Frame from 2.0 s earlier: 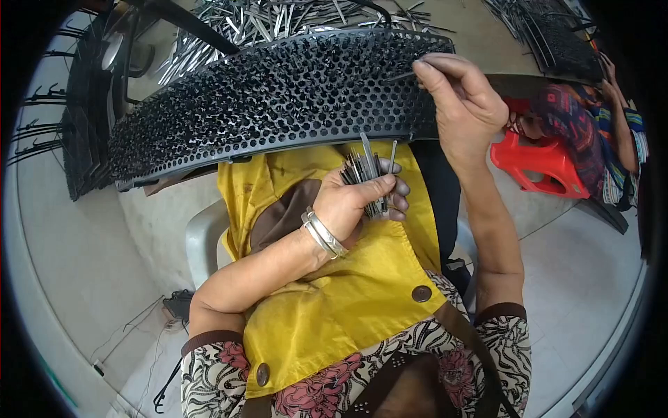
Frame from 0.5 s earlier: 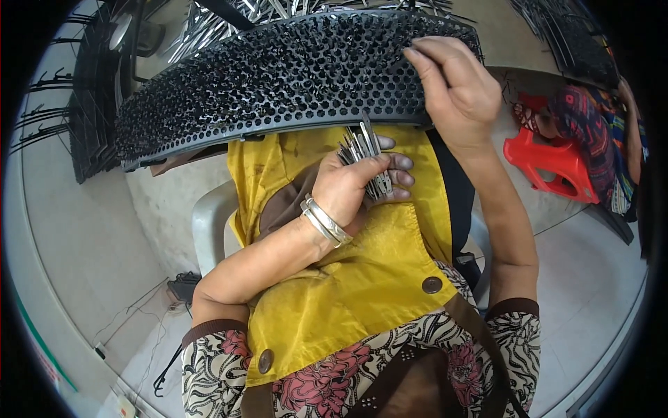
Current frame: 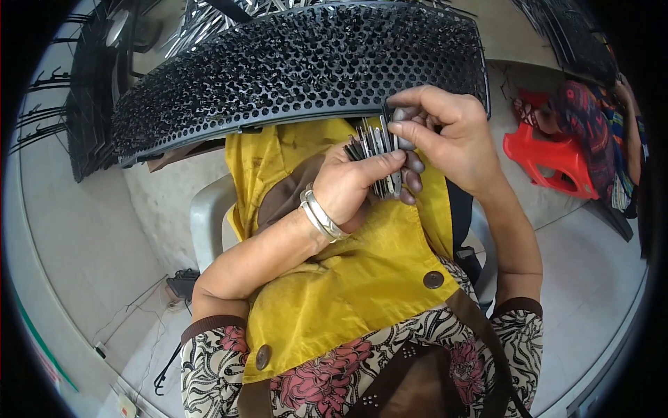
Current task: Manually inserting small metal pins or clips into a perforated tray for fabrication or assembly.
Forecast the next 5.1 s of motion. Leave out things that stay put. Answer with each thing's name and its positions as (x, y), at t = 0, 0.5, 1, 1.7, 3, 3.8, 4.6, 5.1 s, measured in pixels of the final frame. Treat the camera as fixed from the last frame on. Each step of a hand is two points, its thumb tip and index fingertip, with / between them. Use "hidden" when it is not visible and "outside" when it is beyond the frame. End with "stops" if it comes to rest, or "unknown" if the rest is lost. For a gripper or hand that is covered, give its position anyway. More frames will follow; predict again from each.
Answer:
bundle of metal pins: (378, 159) (370, 159) (370, 160) (365, 156) (370, 161) (371, 166) (361, 168) (376, 176)
flat metal pin: (395, 136) (429, 78) hidden hidden hidden hidden hidden hidden
flat metal pin: hidden (381, 131) (382, 133) (400, 119) hidden hidden hidden hidden
left hand: (400, 154)/(411, 147) (394, 151)/(405, 149) (396, 153)/(407, 149) (386, 137)/(398, 141) (391, 146)/(402, 142) (396, 157)/(409, 158) (388, 156)/(399, 159) (403, 173)/(413, 172)
right hand: (397, 132)/(392, 108) (453, 57)/(465, 39) (397, 65)/(389, 56) (410, 91)/(411, 82) (411, 62)/(419, 49) (397, 131)/(394, 118) (378, 86)/(373, 80) (400, 149)/(396, 132)

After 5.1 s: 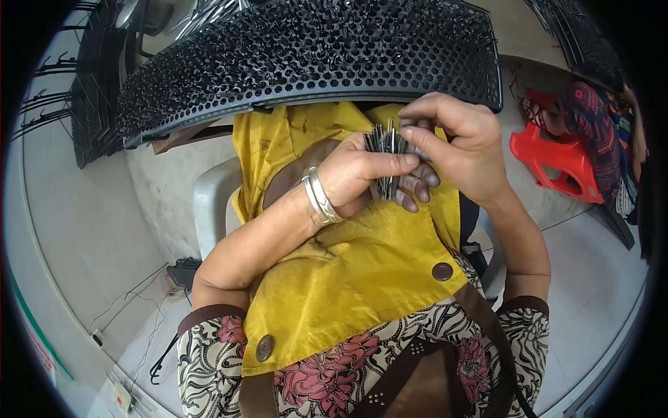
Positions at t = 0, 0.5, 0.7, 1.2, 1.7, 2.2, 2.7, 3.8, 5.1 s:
bundle of metal pins: (386, 159) (373, 139) (375, 140) (375, 144) (401, 129) (403, 132) (406, 134) (396, 133) (390, 131)
flat metal pin: hidden (419, 90) (410, 63) hidden hidden hidden hidden hidden hidden
left hand: (413, 156)/(424, 157) (405, 133)/(417, 139) (405, 132)/(417, 137) (407, 142)/(417, 143) (431, 126)/(439, 124) (421, 130)/(431, 127) (428, 127)/(437, 125) (419, 121)/(428, 119) (409, 118)/(418, 113)
right hand: (411, 132)/(407, 115) (443, 76)/(444, 61) (437, 52)/(443, 39) (400, 95)/(396, 72) (456, 84)/(457, 70) (443, 29)/(450, 23) (431, 97)/(431, 85) (427, 85)/(425, 72) (424, 72)/(420, 57)

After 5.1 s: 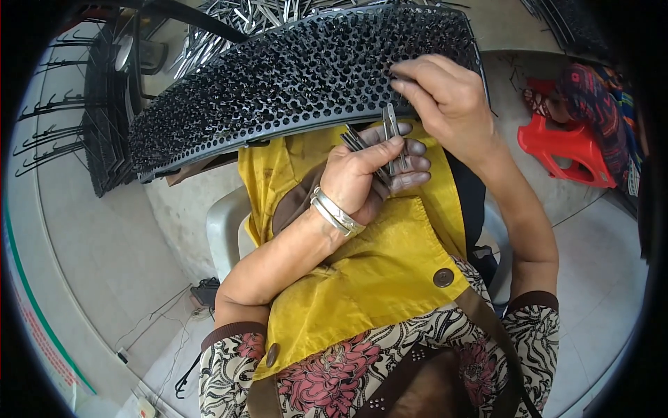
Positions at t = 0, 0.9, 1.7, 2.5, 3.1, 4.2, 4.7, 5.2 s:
bundle of metal pins: (380, 152) (374, 151) (373, 148) (381, 154) (372, 152) (405, 140) stops
flat metal pin: hidden (387, 133) (406, 76) hidden hidden hidden hidden hidden
left hand: (396, 137)/(407, 129) (388, 131)/(405, 129) (385, 153)/(388, 140) (387, 159)/(394, 147) (376, 153)/(387, 140) (412, 142)/(417, 133) stops
right hand: (405, 87)/(399, 73) (401, 75)/(397, 67) (427, 60)/(431, 51) (399, 133)/(399, 117) (400, 77)/(400, 71) (457, 54)/(462, 42) (420, 41)/(416, 32) (418, 43)/(420, 43)

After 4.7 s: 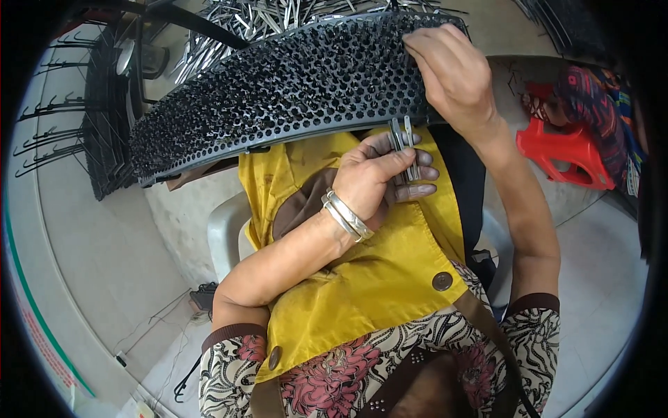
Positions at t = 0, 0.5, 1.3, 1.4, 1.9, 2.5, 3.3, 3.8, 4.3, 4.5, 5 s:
flat metal pin: hidden (414, 143) (425, 121) (430, 80) hidden hidden hidden hidden hidden hidden hidden
flat metal pin: hidden hidden hidden hidden hidden (404, 159) (400, 156) (424, 100) hidden hidden hidden
left hand: (410, 150)/(416, 141) (412, 148)/(418, 139) (415, 141)/(421, 134) (409, 138)/(416, 132) (403, 141)/(416, 137) (412, 155)/(423, 152) (397, 144)/(411, 141) (405, 144)/(431, 156) (394, 146)/(418, 154) (387, 150)/(402, 151) outside
right hand: (419, 48)/(414, 39) (416, 50)/(418, 50) (435, 94)/(434, 82) (447, 62)/(449, 52) (416, 84)/(409, 71) (448, 88)/(448, 77) (429, 160)/(420, 141) (444, 92)/(448, 85) (406, 88)/(401, 77) (409, 104)/(407, 84) (487, 177)/(491, 167)

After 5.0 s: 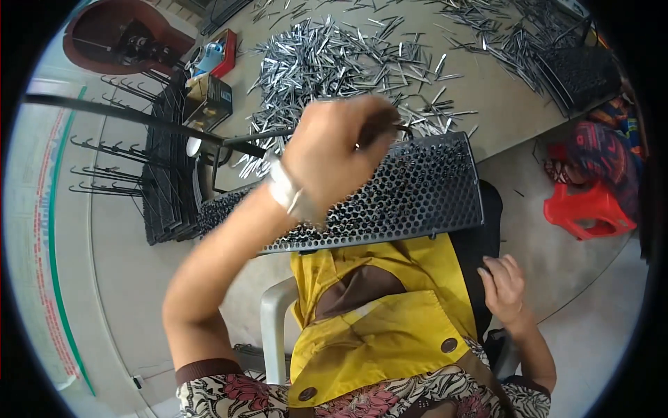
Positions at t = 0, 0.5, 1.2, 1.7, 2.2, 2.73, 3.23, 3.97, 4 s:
bundle of metal pins: hidden hidden hidden hidden (299, 47) (341, 57) (396, 265) (375, 311) (375, 311)
left hand: (386, 136)/(388, 121) (346, 155)/(358, 95) (326, 129)/(329, 106) (347, 97)/(342, 84) (310, 59)/(295, 57) (346, 13)/(342, 21) (430, 262)/(415, 240) (398, 315)/(392, 294) (397, 315)/(390, 295)
right hand: (485, 269)/(487, 261) (484, 283)/(487, 271) (486, 289)/(487, 274) (486, 291)/(488, 277) (480, 285)/(482, 275) (501, 244)/(496, 236) (394, 307)/(391, 288) (386, 344)/(389, 326) (393, 344)/(397, 326)

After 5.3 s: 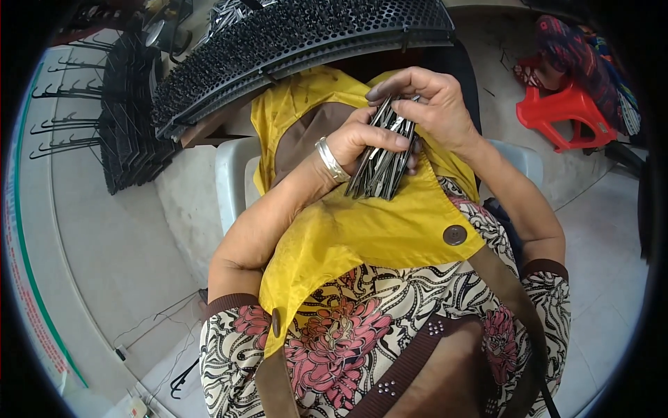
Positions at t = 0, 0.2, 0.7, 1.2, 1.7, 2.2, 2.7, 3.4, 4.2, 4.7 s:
bundle of metal pins: (384, 152) (384, 151) (383, 153) (358, 92) (363, 47) (370, 61) (369, 96) (388, 84) (387, 89) (387, 81)
left hand: (403, 143)/(413, 128) (399, 136)/(413, 124) (412, 147)/(413, 134) (366, 57)/(368, 60) (401, 47)/(376, 35) (405, 74)/(381, 51) (393, 101)/(388, 90) (409, 96)/(410, 78) (406, 102)/(411, 77) (410, 89)/(412, 68)
right hand: (400, 102)/(382, 90) (403, 102)/(388, 89) (399, 100)/(380, 94) (400, 60)/(376, 70) (400, 49)/(375, 45) (393, 63)/(367, 55) (413, 67)/(405, 68) (444, 34)/(442, 38) outside (406, 32)/(407, 32)

